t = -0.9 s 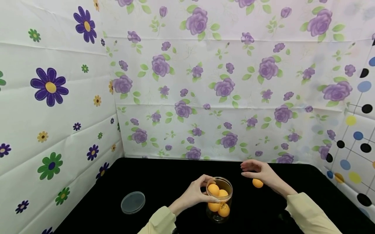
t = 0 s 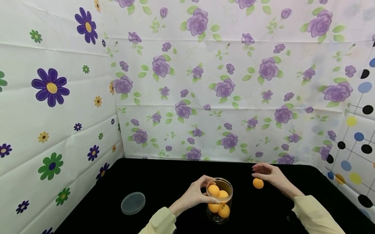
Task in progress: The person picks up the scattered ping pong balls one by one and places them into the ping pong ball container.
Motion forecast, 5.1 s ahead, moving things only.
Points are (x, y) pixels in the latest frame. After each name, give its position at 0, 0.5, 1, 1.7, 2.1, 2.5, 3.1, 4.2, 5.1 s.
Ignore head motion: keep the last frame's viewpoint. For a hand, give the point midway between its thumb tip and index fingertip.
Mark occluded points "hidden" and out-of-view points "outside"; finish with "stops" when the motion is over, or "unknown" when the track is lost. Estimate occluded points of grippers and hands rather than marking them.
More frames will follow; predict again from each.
orange ping pong ball: (258, 183) (258, 183) (258, 183) (258, 183) (258, 183) (258, 183) (258, 183) (256, 183) (244, 176)
right hand: (251, 169) (256, 171) (257, 172) (256, 175) (255, 176) (256, 177) (255, 179) (251, 180) (240, 173)

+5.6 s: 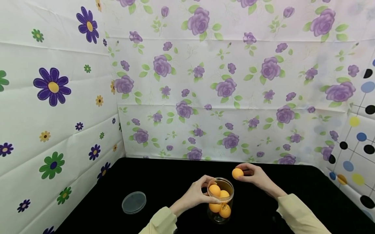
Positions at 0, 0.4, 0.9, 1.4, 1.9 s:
orange ping pong ball: (238, 174) (232, 173) (228, 172) (226, 174) (226, 177)
right hand: (233, 171) (228, 169) (224, 169) (222, 170) (223, 173)

